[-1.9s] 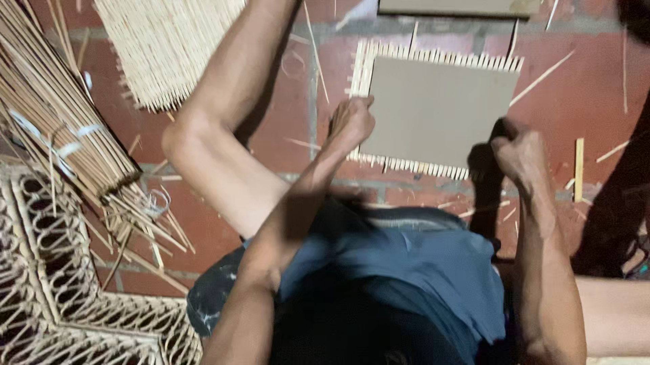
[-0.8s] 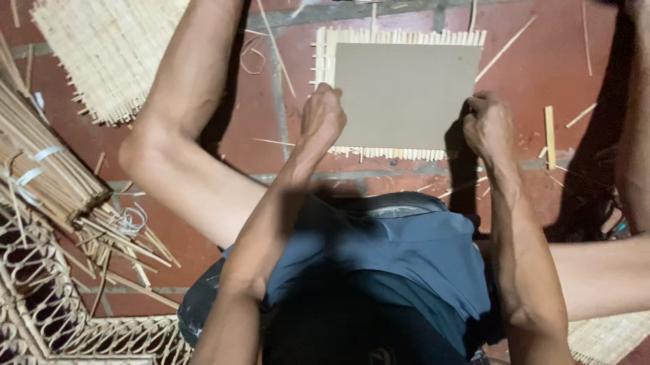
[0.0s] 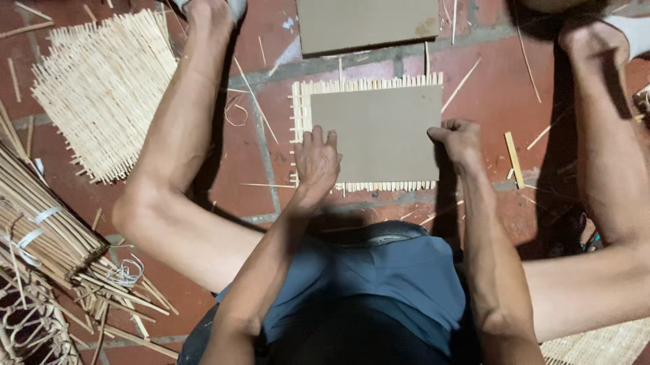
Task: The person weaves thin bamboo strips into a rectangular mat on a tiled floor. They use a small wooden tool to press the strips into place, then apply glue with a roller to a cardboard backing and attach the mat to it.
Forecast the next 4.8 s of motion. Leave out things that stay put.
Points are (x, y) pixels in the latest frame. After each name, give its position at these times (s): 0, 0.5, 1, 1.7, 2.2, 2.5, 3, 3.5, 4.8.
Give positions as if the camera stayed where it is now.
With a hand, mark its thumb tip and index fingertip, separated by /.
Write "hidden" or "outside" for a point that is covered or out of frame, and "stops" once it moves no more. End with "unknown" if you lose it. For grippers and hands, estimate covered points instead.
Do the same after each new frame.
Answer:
large woven bamboo mat: (368, 135) (317, 132) (341, 106) (338, 165) (357, 157) (356, 159) (362, 162) (358, 162) (353, 93)
cardboard backing sheet: (376, 135) (326, 127) hidden hidden hidden hidden hidden hidden hidden
left hand: (340, 157)/(331, 132) (309, 155)/(312, 137) (309, 157)/(329, 143) (192, 164)/(239, 129) (240, 141)/(254, 135) (242, 145)/(252, 138) (242, 151)/(255, 140) (243, 148)/(256, 138) (238, 138)/(252, 122)
right hand: (431, 130)/(433, 132) (393, 177)/(396, 164) (471, 206)/(481, 183) (447, 179)/(446, 154) (453, 183)/(451, 163) (452, 186)/(451, 169) (472, 187)/(461, 169) (472, 181)/(464, 163) (474, 124)/(475, 112)

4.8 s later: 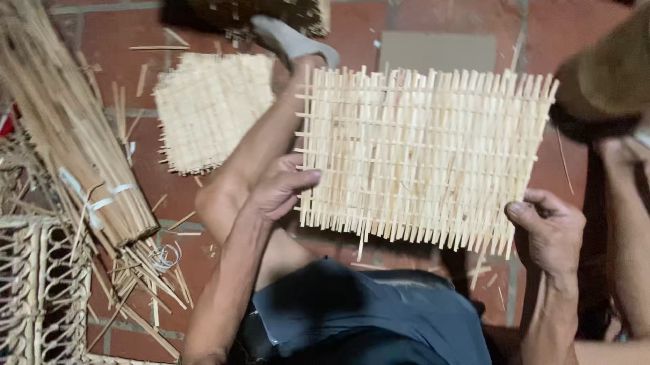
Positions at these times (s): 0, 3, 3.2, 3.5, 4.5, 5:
large woven bamboo mat: (418, 157) outside outside hidden hidden hidden
small woven bamboo mat: (213, 109) (213, 109) (213, 109) (213, 109) (213, 105) (196, 80)
left hand: (316, 170)/(328, 161) outside outside (221, 59)/(219, 65) (172, 148)/(168, 151) (142, 99)/(139, 97)
right hand: (512, 207)/(514, 197) outside (391, 7)/(402, 15) (451, 199)/(457, 188) (439, 196)/(453, 182) (442, 211)/(448, 204)

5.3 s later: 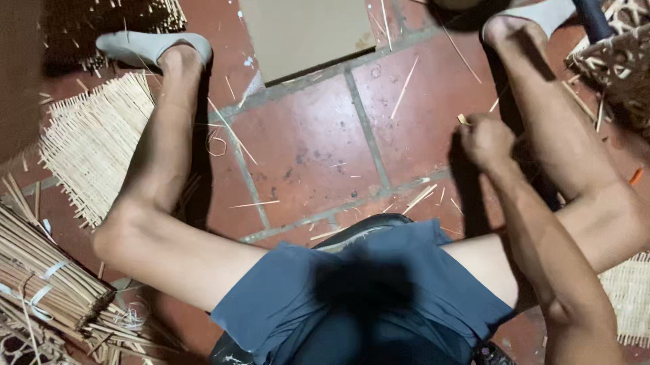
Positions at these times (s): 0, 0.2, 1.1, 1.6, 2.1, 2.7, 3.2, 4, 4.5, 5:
small woven bamboo mat: (132, 119) (237, 120) (332, 127) stops
small flat wooden tool: (465, 124) (467, 132) (401, 143) (403, 147) (394, 180) (394, 184) (368, 176) (376, 166) (377, 155) (369, 160)
right hand: (458, 127)/(466, 125) (458, 138)/(473, 136) (406, 145)/(407, 148) (407, 150)/(408, 154) (399, 190)/(405, 188) (397, 194)/(403, 192) (379, 189)/(382, 184) (380, 166)/(377, 167) (377, 158)/(378, 166) (372, 161)/(372, 163)

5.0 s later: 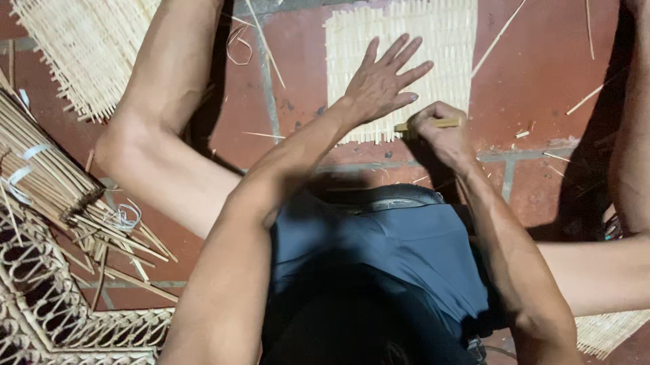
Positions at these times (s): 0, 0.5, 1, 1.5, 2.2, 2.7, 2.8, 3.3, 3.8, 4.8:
small flat wooden tool: (429, 125) (405, 127) (408, 121) (382, 129) (410, 132) (418, 126) (429, 122) (404, 139) (399, 148) (402, 130)
left hand: (415, 99)/(432, 61) (404, 103)/(417, 68) (403, 99)/(417, 62) (403, 104)/(419, 65) (409, 95)/(417, 63) (406, 93)/(420, 64) (405, 91)/(419, 63) (404, 88)/(421, 62) (408, 89)/(424, 63) (417, 94)/(432, 68)
right hand: (420, 120)/(418, 123) (397, 120)/(393, 130) (396, 115)/(391, 120) (373, 122)/(369, 129) (398, 126)/(394, 132) (410, 117)/(405, 122) (423, 114)/(419, 121) (407, 133)/(388, 113) (391, 135)/(395, 136) (394, 136)/(407, 126)

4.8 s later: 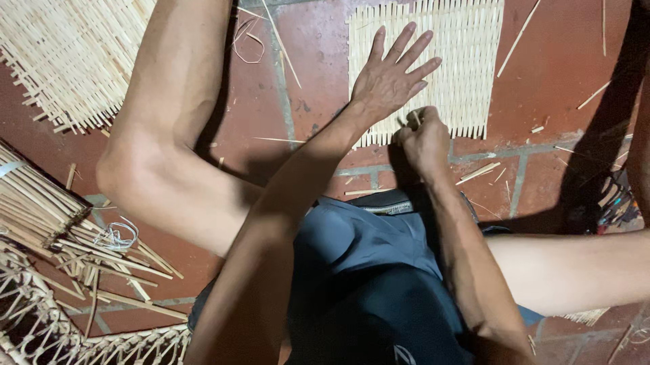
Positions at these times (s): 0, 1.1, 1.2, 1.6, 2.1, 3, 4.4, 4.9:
small flat wooden tool: (410, 124) (452, 137) (439, 132) (432, 122) (431, 117) (466, 133) (489, 49) (455, 42)
left hand: (424, 87)/(439, 60) (421, 103)/(420, 57) (424, 105)/(427, 55) (424, 104)/(428, 63) (418, 104)/(427, 61) (425, 121)/(434, 81) (439, 136)/(448, 97) (435, 136)/(425, 104)
right hand: (402, 130)/(415, 120) (453, 123)/(457, 135) (446, 116)/(441, 137) (423, 119)/(417, 125) (426, 109)/(419, 117) (457, 128)/(449, 136) (483, 39)/(475, 38) (448, 34)/(442, 30)

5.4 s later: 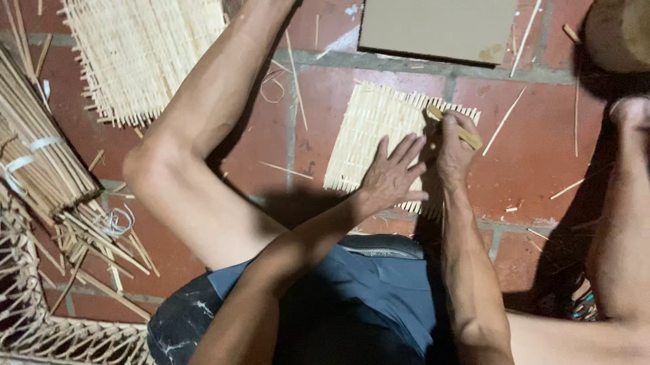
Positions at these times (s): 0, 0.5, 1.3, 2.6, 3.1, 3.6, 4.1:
small flat wooden tool: (453, 127) (421, 113) (400, 109) (460, 142) (497, 147) (481, 143) (415, 122)
left hand: (424, 194)/(417, 163) (402, 176)/(395, 138) (388, 174)/(379, 155) (414, 188)/(410, 148) (416, 185)/(417, 151) (416, 184)/(419, 151) (404, 168)/(398, 152)
right hand: (449, 116)/(445, 112) (414, 105)/(410, 102) (394, 100)/(390, 96) (455, 133)/(449, 130) (492, 135)/(486, 132) (477, 133)/(471, 131) (400, 126)/(408, 116)

